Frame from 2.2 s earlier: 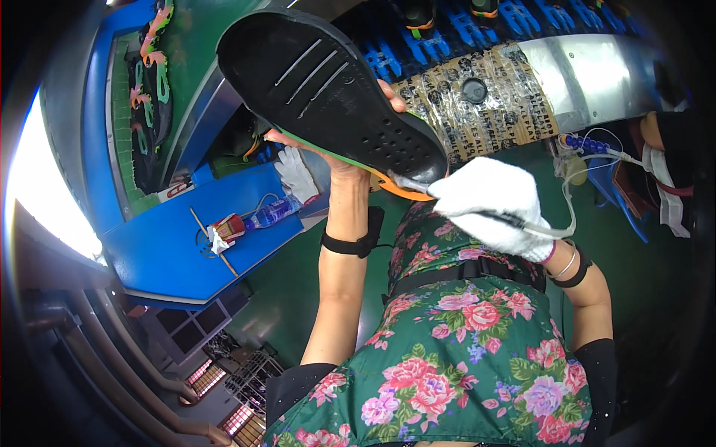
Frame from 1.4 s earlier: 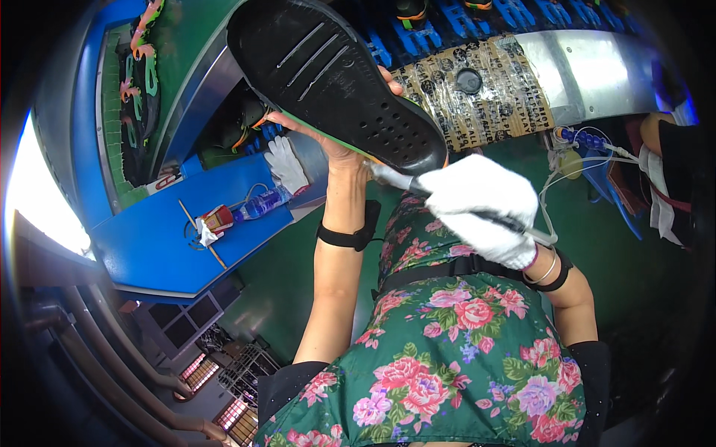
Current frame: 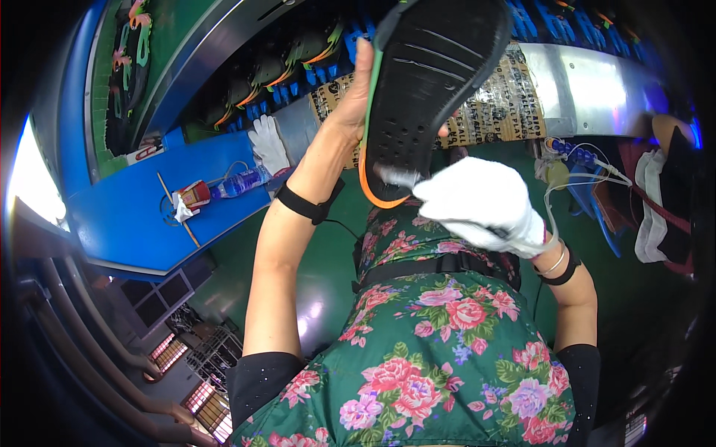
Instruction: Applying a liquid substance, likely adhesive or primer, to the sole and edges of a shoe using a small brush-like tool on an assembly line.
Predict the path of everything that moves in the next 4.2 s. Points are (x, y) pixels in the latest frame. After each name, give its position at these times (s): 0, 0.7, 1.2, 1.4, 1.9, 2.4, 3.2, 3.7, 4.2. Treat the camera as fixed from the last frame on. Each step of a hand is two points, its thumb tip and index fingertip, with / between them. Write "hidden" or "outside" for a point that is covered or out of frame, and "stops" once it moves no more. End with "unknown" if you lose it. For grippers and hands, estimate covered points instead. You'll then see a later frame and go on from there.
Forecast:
glue brush with feed tube: (459, 203) (497, 145) (493, 181) (517, 162) (490, 114) (480, 107) (453, 117) (453, 152) (452, 193)
black shoe sole with orange-green trim: (423, 95) (404, 115) (406, 92) (433, 80) (458, 97) (428, 91) (373, 42) (356, 40) (348, 45)
left hand: (337, 41)/(442, 52) (375, 91)/(408, 89) (344, 95)/(402, 84) (368, 113)/(425, 93) (412, 114)/(461, 110) (389, 99)/(444, 94) (330, 68)/(433, 34) (310, 59)/(419, 11) (307, 63)/(392, 14)
right hand: (440, 218)/(429, 211) (467, 142)/(462, 128) (468, 174)/(460, 156) (497, 166)/(493, 140) (478, 130)/(450, 91) (471, 120)/(460, 97) (448, 143)/(432, 115) (443, 164)/(441, 153) (432, 196)/(425, 189)

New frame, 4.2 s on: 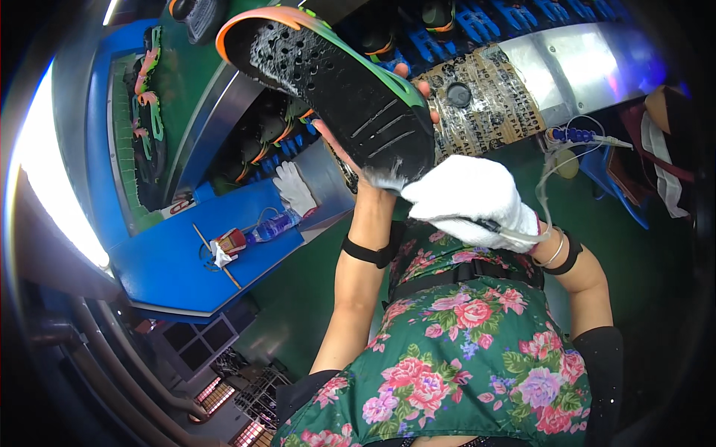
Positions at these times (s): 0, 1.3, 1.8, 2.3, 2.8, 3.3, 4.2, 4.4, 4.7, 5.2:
glue brush with feed tube: (447, 210) (441, 207) (438, 161) (444, 140) (459, 152) (507, 116) (407, 133) (404, 112) (394, 150) (400, 152)
black shoe sole with orange-green trim: (336, 98) (403, 101) (386, 131) (166, 131) hidden hidden hidden hidden hidden (162, 31)
black shoe sole with orange-green trim: (200, 18) (200, 18) (200, 18) (200, 18) (215, 65) (236, 117) (393, 160) (404, 148) (406, 151) (389, 144)
left hand: (306, 120)/(365, 61) (356, 103)/(412, 89) (356, 148)/(401, 128) (169, 164)/(177, 112) (233, 13)/(225, 16) (175, 186)/(172, 173) (330, 167)/(397, 129) (341, 165)/(406, 119) (348, 160)/(415, 119) (340, 160)/(389, 112)
right hand: (432, 216)/(422, 211) (444, 221)/(434, 212) (441, 171)/(426, 173) (444, 148)/(436, 132) (453, 159)/(446, 146) (514, 117)/(510, 102) (407, 142)/(392, 127) (399, 126)/(372, 111) (401, 165)/(378, 151) (402, 177)/(376, 149)

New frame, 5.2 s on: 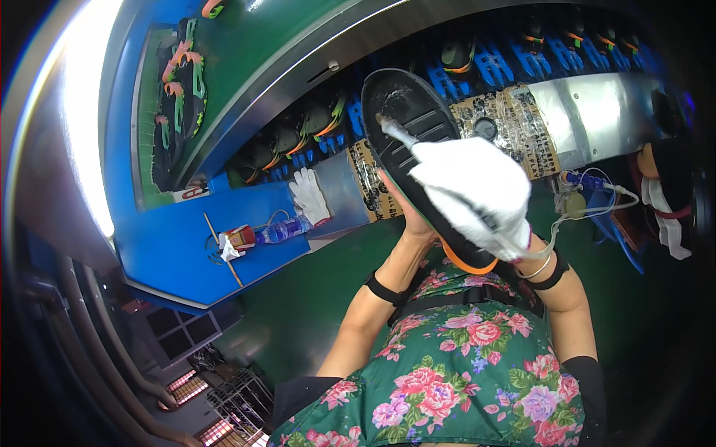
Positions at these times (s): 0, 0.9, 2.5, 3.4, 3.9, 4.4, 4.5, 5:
glue brush with feed tube: (445, 177) (460, 212) (475, 219) (476, 226) (478, 231) (473, 246) (469, 253) (474, 249)
black shoe sole with orange-green trim: (423, 168) (411, 167) (379, 129) (384, 124) (390, 130) (405, 138) (419, 143) (460, 162)
left hand: (375, 175)/(425, 137) (362, 168)/(413, 139) (313, 155)/(405, 99) (313, 146)/(409, 104) (318, 150)/(421, 117) (320, 129)/(436, 110) (334, 116)/(449, 108) (405, 115)/(469, 133)
right hand: (441, 200)/(426, 171) (454, 219)/(441, 209) (467, 230)/(462, 222) (468, 232)/(465, 223) (467, 237)/(468, 232) (465, 255)/(456, 249) (458, 266)/(446, 259) (472, 261)/(460, 261)

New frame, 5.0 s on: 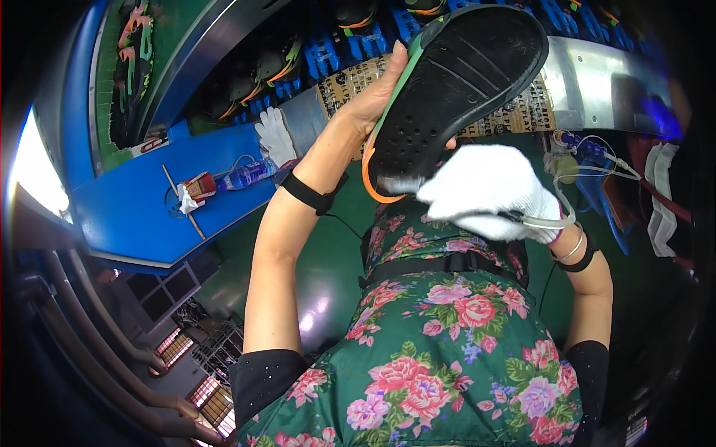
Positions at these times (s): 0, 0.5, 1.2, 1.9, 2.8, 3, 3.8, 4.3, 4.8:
glue brush with feed tube: (459, 201) (507, 116) (485, 120) (462, 83) (457, 126) (436, 154) (458, 149) (445, 197) (449, 174)
black shoe sole with orange-green trim: (445, 98) (434, 110) (416, 87) (434, 102) (385, 73) (377, 56) (357, 52) (375, 53) (422, 66)
left hand: (381, 40)/(458, 68) (404, 95)/(440, 91) (357, 113)/(427, 86) (387, 117)/(445, 104) (346, 96)/(422, 72) (342, 77)/(446, 57) (309, 72)/(404, 24) (312, 71)/(413, 33) (334, 61)/(439, 58)
right hand: (455, 215)/(441, 214) (493, 116)/(490, 104) (479, 142)/(465, 123) (452, 119)/(425, 91) (455, 146)/(448, 129) (429, 163)/(409, 152) (450, 162)/(447, 154) (438, 209)/(427, 200) (447, 192)/(432, 181)

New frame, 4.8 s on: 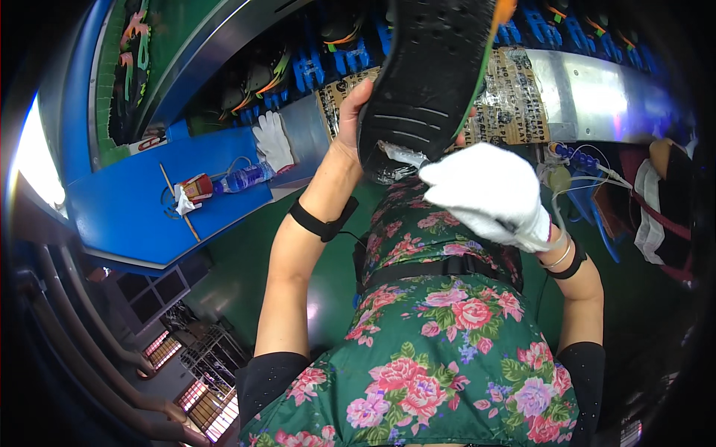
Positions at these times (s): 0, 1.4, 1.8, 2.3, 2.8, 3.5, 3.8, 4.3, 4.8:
glue brush with feed tube: (450, 183) (470, 148) (447, 127) (473, 140) (535, 122) (458, 118) (492, 77) (490, 92) (475, 146)
black shoe sole with orange-green trim: (427, 78) (254, 113) hidden hidden hidden hidden hidden hidden hidden
black shoe sole with orange-green trim: outside outside outside (289, 30) (308, 126) (409, 136) (439, 119) (421, 128) (442, 97)
left hand: (344, 68)/(443, 71) (278, 150)/(365, 92) (147, 88)/(172, 33) outside (210, 84)/(232, 73) (337, 112)/(429, 107) (352, 101)/(423, 76) (350, 95)/(400, 70) (361, 96)/(440, 87)
right hand: (447, 201)/(434, 190) (461, 159)/(459, 154) (446, 137)/(441, 120) (462, 145)/(461, 128) (536, 131)/(535, 105) (451, 124)/(441, 97) (487, 102)/(483, 70) (469, 115)/(464, 86) (461, 169)/(452, 146)

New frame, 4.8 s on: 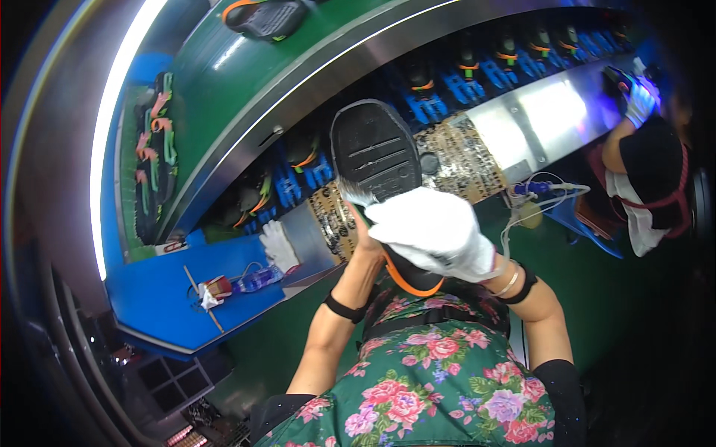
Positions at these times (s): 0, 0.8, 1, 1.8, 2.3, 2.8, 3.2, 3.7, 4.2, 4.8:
glue brush with feed tube: (397, 223) (392, 222) (383, 252) (384, 251) (397, 252) (380, 256) (402, 237) (412, 244) (403, 266) (423, 207)
black shoe sole with orange-green trim: (386, 190) (345, 192) (332, 183) (299, 176) (295, 175) (304, 166) (312, 164) (320, 170) (370, 173) (388, 200)
left hand: (333, 201)/(388, 179) (301, 193)/(371, 169) (290, 197)/(369, 174) (256, 200)/(331, 162) (269, 182)/(322, 158) (275, 184)/(339, 155) (272, 179)/(346, 149) (292, 172)/(351, 160) (298, 155)/(375, 137) (372, 196)/(395, 186)
right hand: (395, 242)/(377, 229) (392, 237)/(375, 228) (382, 258)/(360, 251) (382, 262)/(366, 257) (392, 257)/(385, 251) (382, 272)/(365, 266) (399, 249)/(393, 240) (407, 254)/(400, 249) (403, 283)/(385, 276) (419, 218)/(410, 208)

